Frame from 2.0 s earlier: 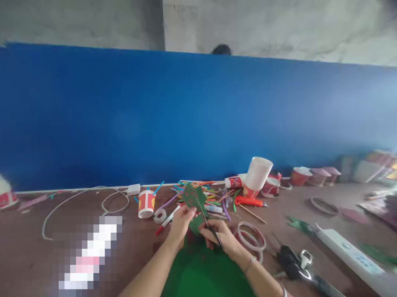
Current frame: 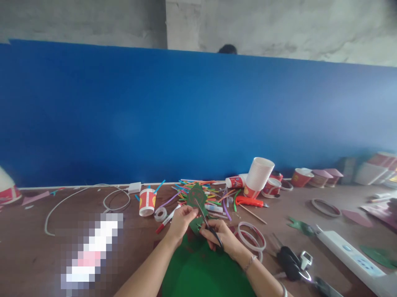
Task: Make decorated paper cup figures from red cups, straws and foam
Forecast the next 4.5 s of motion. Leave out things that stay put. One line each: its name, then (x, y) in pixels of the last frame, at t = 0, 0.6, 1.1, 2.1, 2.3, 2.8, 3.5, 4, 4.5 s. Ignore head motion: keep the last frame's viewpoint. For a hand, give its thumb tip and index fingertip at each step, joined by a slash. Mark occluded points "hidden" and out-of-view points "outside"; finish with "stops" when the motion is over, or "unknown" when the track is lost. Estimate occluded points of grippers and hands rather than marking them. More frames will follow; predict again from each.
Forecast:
left hand: (168, 208)/(164, 217) (170, 211)/(165, 219) (170, 214)/(165, 221) (170, 214)/(166, 218) (170, 215)/(166, 218) (170, 217)/(165, 220) (172, 215)/(166, 219) stops
right hand: (168, 232)/(172, 236) (170, 232)/(173, 236) (172, 233)/(175, 239) (173, 232)/(177, 239) (174, 234)/(177, 240) (174, 236)/(177, 240) (174, 233)/(180, 241) (175, 233)/(180, 239) (177, 233)/(179, 235)

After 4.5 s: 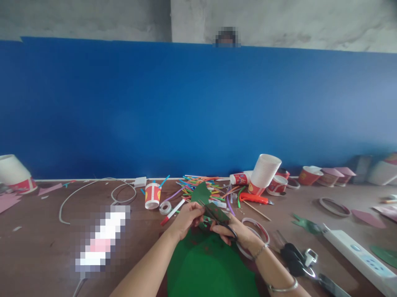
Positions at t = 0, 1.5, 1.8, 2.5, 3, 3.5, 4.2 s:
left hand: (176, 207)/(170, 212) (173, 206)/(168, 218) (177, 216)/(172, 214) (169, 200)/(169, 201) (173, 203)/(172, 206) (175, 204)/(173, 210) (176, 206)/(170, 215)
right hand: (181, 227)/(183, 229) (185, 223)/(195, 231) (184, 228)/(186, 231) (177, 217)/(177, 217) (174, 220)/(177, 223) stops

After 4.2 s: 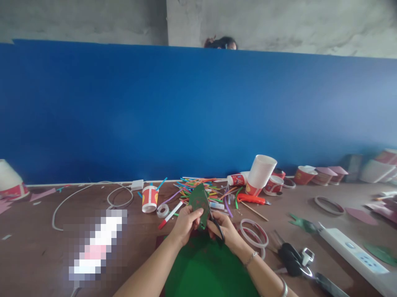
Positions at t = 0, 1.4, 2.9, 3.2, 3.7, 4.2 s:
left hand: (173, 208)/(168, 217) (174, 206)/(173, 212) (168, 203)/(173, 205) (172, 206)/(169, 215) (171, 207)/(164, 217) (172, 206)/(174, 214)

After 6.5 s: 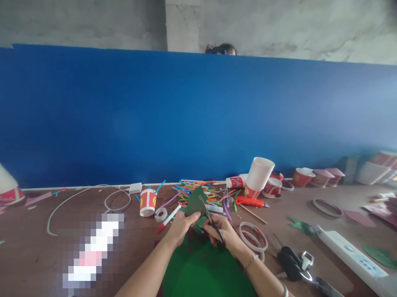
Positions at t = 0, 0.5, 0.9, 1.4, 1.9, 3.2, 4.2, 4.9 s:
left hand: (171, 212)/(165, 222) (168, 209)/(160, 221) (172, 209)/(167, 222) (171, 210)/(163, 224) (171, 211)/(162, 220) (168, 207)/(167, 213) stops
right hand: (171, 227)/(174, 229) (172, 225)/(172, 211) (170, 227)/(170, 212) (170, 227)/(170, 214) (169, 227)/(170, 215) stops

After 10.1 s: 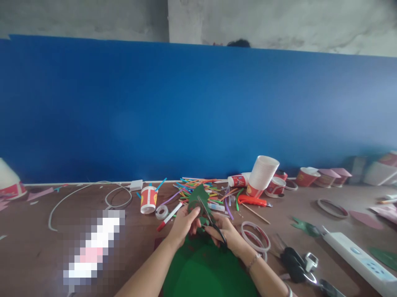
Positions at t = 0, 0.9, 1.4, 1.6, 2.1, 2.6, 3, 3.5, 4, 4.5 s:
black-handled scissors: (212, 223) (211, 223) (216, 218) (222, 221) (216, 221) (210, 223) stops
left hand: (169, 206)/(167, 214) (170, 209)/(164, 216) (170, 210)/(165, 217) (177, 219)/(177, 218) (168, 207)/(164, 213) (166, 204)/(161, 209) stops
right hand: (171, 229)/(172, 223) (171, 227)/(170, 219) (175, 219)/(174, 212) (177, 217)/(178, 205) (173, 224)/(174, 212) (170, 227)/(172, 227) (171, 227)/(172, 228) (171, 226)/(172, 228) (172, 225)/(175, 231) (172, 227)/(176, 233)

